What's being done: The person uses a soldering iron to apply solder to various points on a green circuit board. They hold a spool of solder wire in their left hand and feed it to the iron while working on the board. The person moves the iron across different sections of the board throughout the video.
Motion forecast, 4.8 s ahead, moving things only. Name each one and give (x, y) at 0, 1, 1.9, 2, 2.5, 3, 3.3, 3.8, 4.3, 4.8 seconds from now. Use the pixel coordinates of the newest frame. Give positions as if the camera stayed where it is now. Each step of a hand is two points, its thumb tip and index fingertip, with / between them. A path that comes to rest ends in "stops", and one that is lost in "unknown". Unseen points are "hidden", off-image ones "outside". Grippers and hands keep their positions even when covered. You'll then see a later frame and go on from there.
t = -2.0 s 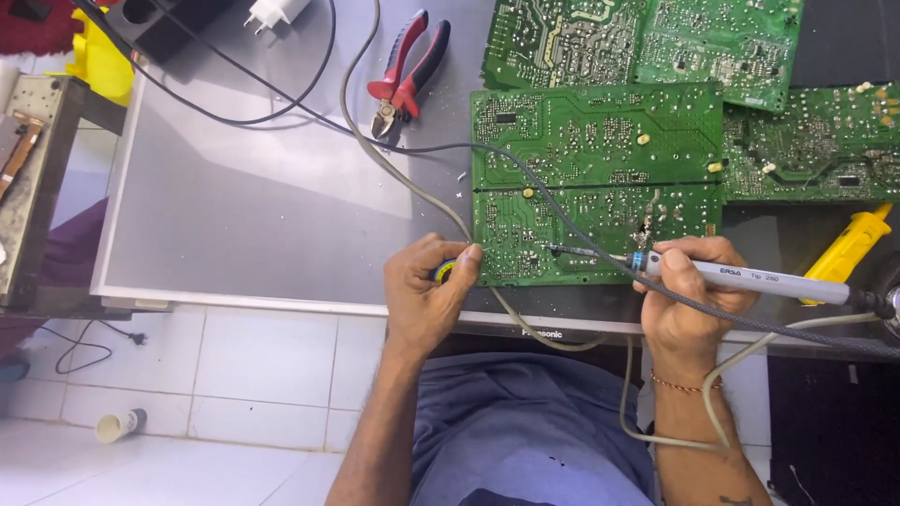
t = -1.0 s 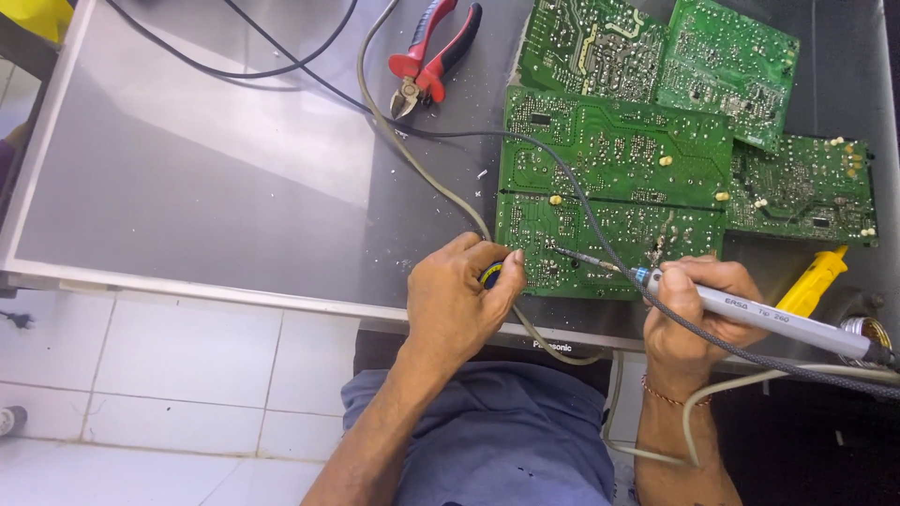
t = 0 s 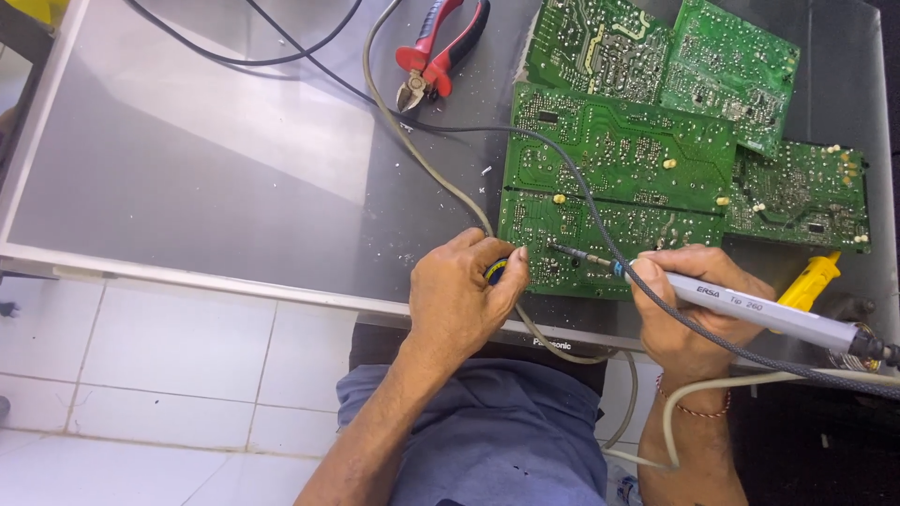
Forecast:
grey soldering iron: (719, 298) (722, 299) (723, 297) (723, 297) (723, 299) (725, 303) (734, 310) (734, 316) (729, 312) (728, 291)
left hand: (523, 250)/(515, 255) (516, 242)/(507, 258) (525, 274)/(523, 243) (524, 273)/(523, 242) (525, 273)/(522, 242) (523, 272)/(523, 245) (523, 267)/(523, 244) (537, 256)/(527, 249) (537, 258)/(526, 253) (543, 261)/(530, 258)
right hand: (643, 258)/(651, 260) (647, 258)/(653, 258) (651, 258)/(654, 257) (649, 257)/(654, 256) (650, 258)/(655, 257) (651, 259)/(656, 260) (664, 268)/(671, 266) (668, 271)/(673, 274) (660, 267)/(668, 272) (655, 253)/(661, 254)

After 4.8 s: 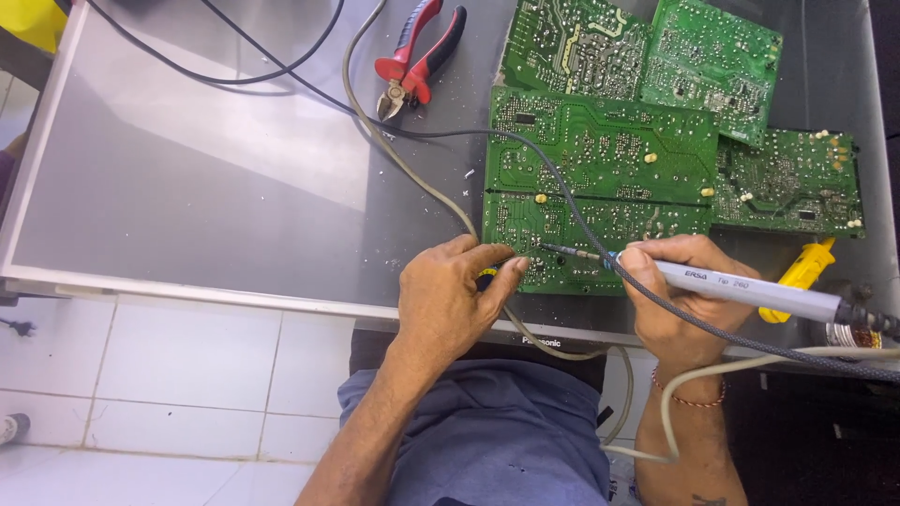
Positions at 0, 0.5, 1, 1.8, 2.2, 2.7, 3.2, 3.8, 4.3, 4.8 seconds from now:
grey soldering iron: (706, 282) (704, 285) (706, 289) (706, 298) (702, 294) (701, 298) (701, 297) (701, 298) stops

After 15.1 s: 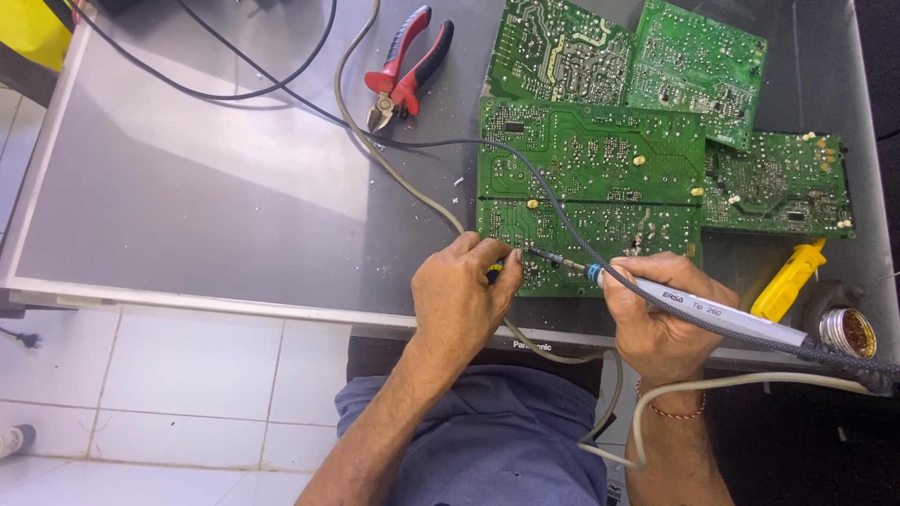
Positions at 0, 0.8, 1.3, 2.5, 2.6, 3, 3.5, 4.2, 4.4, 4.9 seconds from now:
grey soldering iron: (688, 305) (720, 326) (693, 313) stops
right hand: (613, 267)/(618, 263) (657, 288)/(665, 287) (622, 273)/(631, 272) (612, 269)/(622, 266) stops

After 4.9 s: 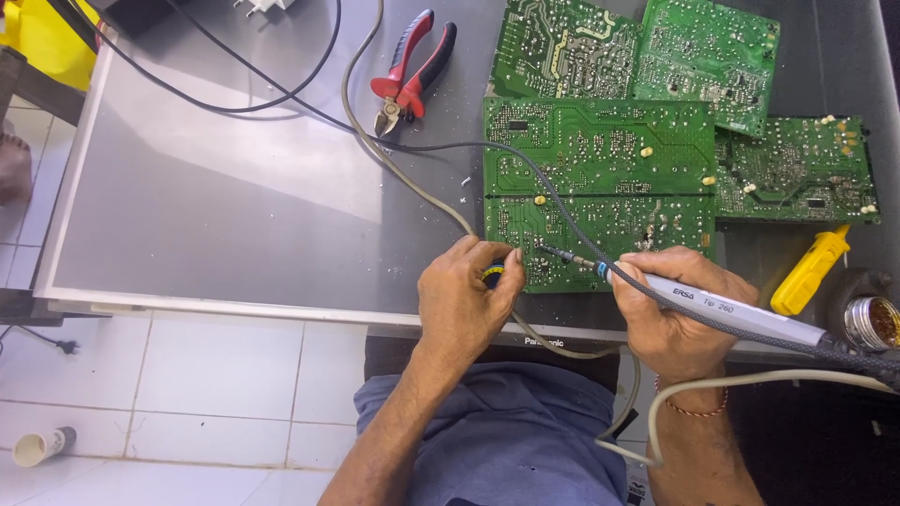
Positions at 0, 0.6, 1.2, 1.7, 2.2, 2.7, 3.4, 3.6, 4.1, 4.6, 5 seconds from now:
grey soldering iron: (697, 301) (699, 300) (756, 314) (738, 308) (764, 315) (760, 312) (721, 281) (716, 281) (713, 267) (718, 239) (771, 278)
small yellow and blue solder wire spool: (492, 274) (492, 274) (466, 273) (477, 275) (483, 277) stops
large green circuit board with a black stripe: (599, 195) (599, 195) (617, 196) (617, 194) (608, 193) (603, 195) (592, 196) stops
right hand: (619, 262)/(629, 259) (620, 262)/(630, 256) (737, 298)/(724, 301) (702, 293)/(701, 298) (730, 295)/(716, 290) (710, 286)/(712, 286) (661, 244)/(664, 248) (657, 243)/(659, 247) (642, 234)/(644, 236) (640, 213)/(647, 222) (730, 257)/(723, 261)

